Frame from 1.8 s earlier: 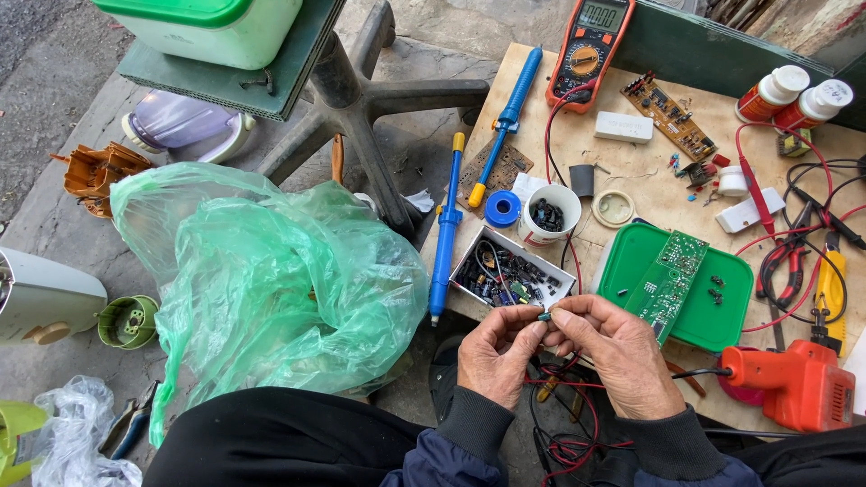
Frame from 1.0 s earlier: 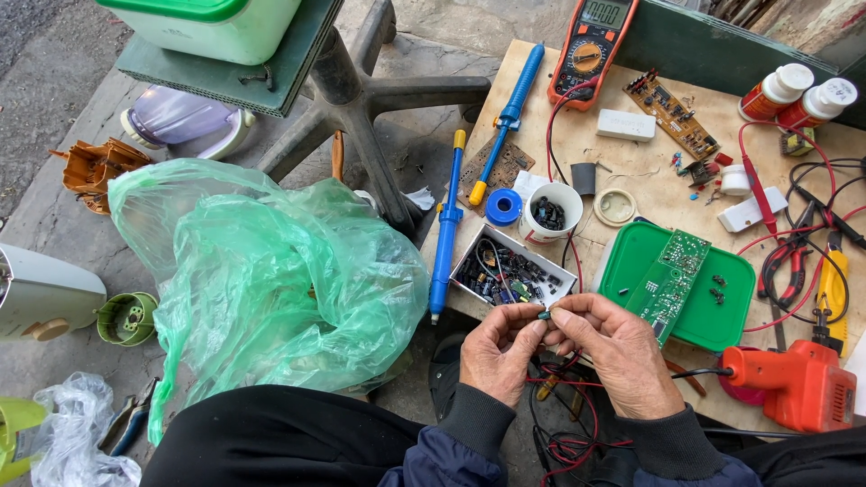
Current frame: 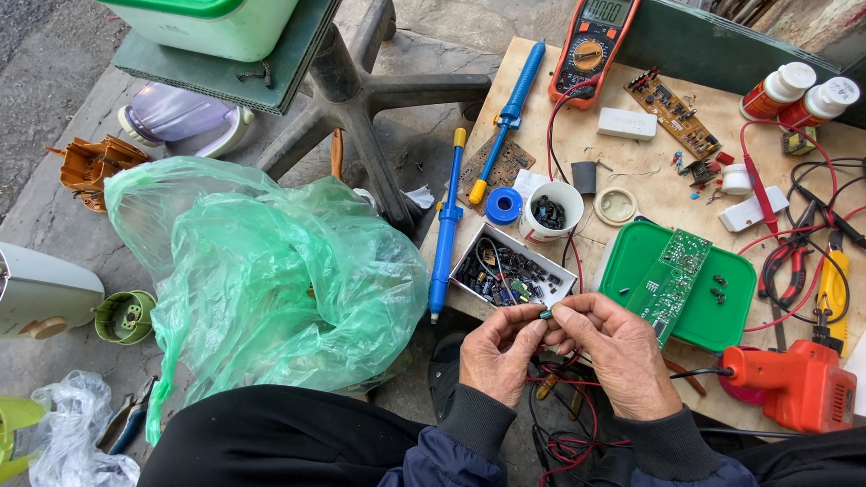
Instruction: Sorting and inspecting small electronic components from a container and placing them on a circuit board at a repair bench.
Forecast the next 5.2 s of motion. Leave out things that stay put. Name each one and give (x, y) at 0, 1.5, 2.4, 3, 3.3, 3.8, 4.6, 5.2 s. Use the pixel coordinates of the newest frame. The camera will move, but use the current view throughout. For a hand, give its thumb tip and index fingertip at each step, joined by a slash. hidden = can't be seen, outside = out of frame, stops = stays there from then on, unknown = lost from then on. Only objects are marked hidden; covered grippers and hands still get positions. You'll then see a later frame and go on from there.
left hand: (541, 325)/(543, 310) (540, 324)/(543, 312) (489, 301)/(490, 318) (495, 298)/(493, 310) (496, 297)/(493, 310) (495, 298)/(495, 310) (512, 280)/(509, 266) (512, 287)/(502, 294)
right hand: (560, 312)/(555, 310) (557, 309)/(552, 318) (487, 276)/(477, 264) (503, 278)/(497, 262) (521, 295)/(528, 292) (511, 283)/(513, 252) (599, 221)/(608, 199) (737, 269)/(742, 212)

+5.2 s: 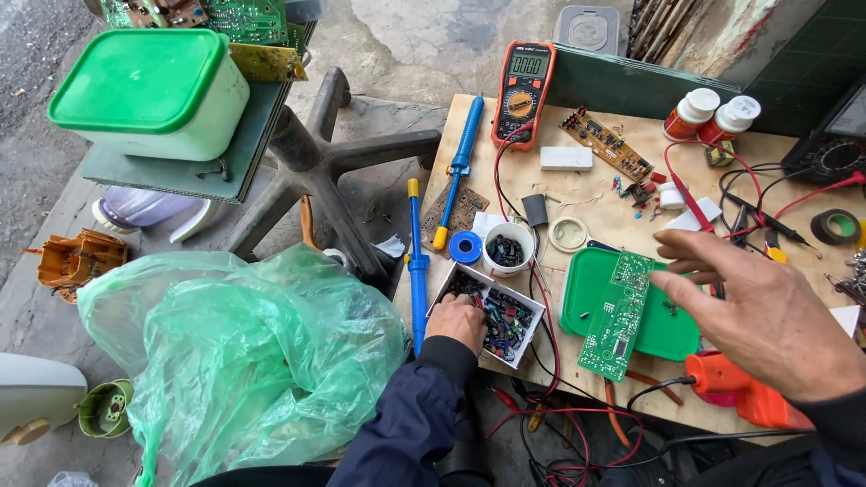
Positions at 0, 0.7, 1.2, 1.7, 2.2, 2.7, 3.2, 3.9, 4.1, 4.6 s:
small light blue capacitor: hidden hidden hidden hidden (525, 337) (545, 351) (540, 348) (539, 346) (538, 345) (526, 341)
left hand: (486, 322)/(477, 330) (490, 317)/(483, 297) (490, 317)/(487, 302) (488, 309)/(476, 307) (522, 351)/(522, 329) (535, 361)/(541, 340) (534, 361)/(535, 344) (535, 361)/(534, 344) (534, 360)/(533, 343) (522, 351)/(521, 338)
right hand: (657, 287)/(654, 235) (653, 281)/(655, 240) (642, 291)/(645, 247) (637, 297)/(641, 257) (559, 342)/(546, 323) (557, 358)/(543, 337) (552, 353)/(540, 339) (550, 355)/(538, 340) stops

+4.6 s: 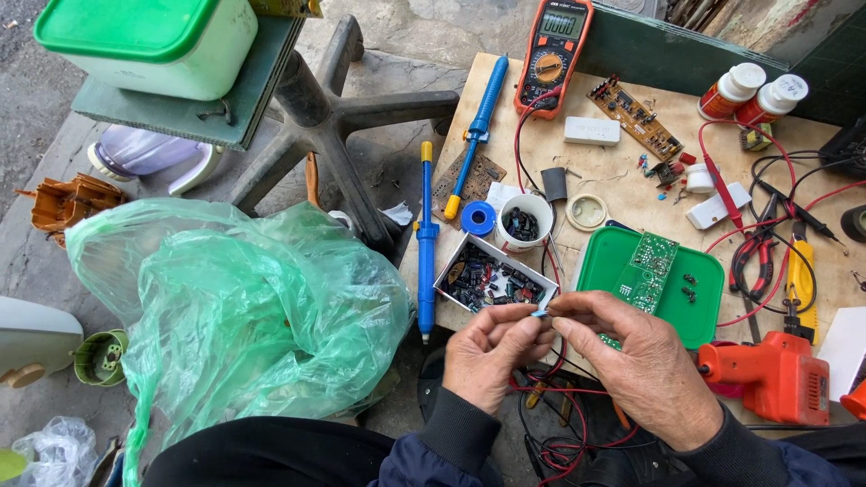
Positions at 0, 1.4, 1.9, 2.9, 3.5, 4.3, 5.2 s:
small light blue capacitor: (540, 314) hidden hidden hidden (558, 312) hidden hidden
small black capacitor: hidden hidden hidden hidden (526, 304) (545, 315) (549, 325)
left hand: (535, 324)/(534, 310) (470, 291)/(479, 293) (473, 290)/(474, 265) (488, 271)/(484, 268) (519, 311)/(524, 296) (526, 321)/(539, 311) (536, 328)/(541, 328)
right hand: (558, 329)/(550, 311) (587, 314)/(583, 286) (585, 315)/(577, 288) (580, 314)/(576, 285) (566, 322)/(556, 302) (560, 321)/(560, 327) (560, 327)/(559, 339)

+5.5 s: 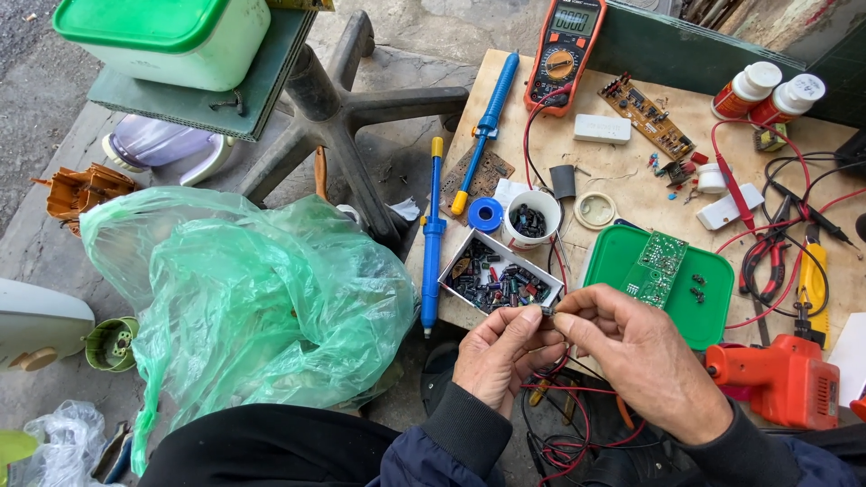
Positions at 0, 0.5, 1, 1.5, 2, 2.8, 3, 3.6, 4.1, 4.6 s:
small black capacitor: (547, 311) (545, 311) (541, 310) (542, 311) (543, 311) (541, 312) (540, 312) (509, 328) hidden hidden
left hand: (535, 314)/(539, 319) (531, 310)/(534, 314) (528, 310)/(529, 315) (530, 311)/(533, 316) (532, 311)/(542, 312) (529, 313)/(535, 314) (528, 313)/(534, 312) (499, 319)/(504, 320) (479, 297)/(483, 289) (484, 258)/(484, 256)
right hand: (558, 323)/(552, 318) (551, 327)/(558, 320) (552, 328)/(556, 319) (550, 329)/(550, 319) (547, 330)/(548, 321) (550, 329)/(547, 313) (551, 330)/(546, 314) (517, 328)/(516, 325) (526, 296)/(523, 292) (536, 312)/(542, 309)

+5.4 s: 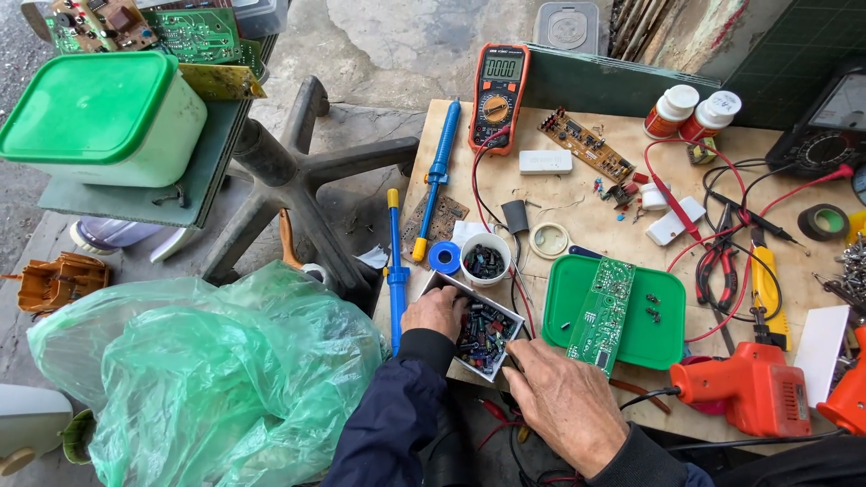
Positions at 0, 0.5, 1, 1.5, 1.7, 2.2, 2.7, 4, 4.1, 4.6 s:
left hand: (463, 299)/(455, 302) (460, 305)/(451, 301) (495, 367)/(489, 359) (500, 372)/(493, 356) (505, 373)/(496, 359) (499, 372)/(497, 354) (499, 370)/(496, 351) (497, 371)/(495, 350) (499, 371)/(495, 359) (488, 370)/(487, 357)
right hand: (507, 373)/(510, 350) (509, 358)/(514, 355) (513, 356)/(504, 351) (513, 351)/(510, 354) (513, 351)/(509, 358) (514, 352)/(512, 352) (513, 354)/(509, 357) (514, 352)/(510, 355) (513, 354)/(509, 357) (506, 353)/(496, 355)

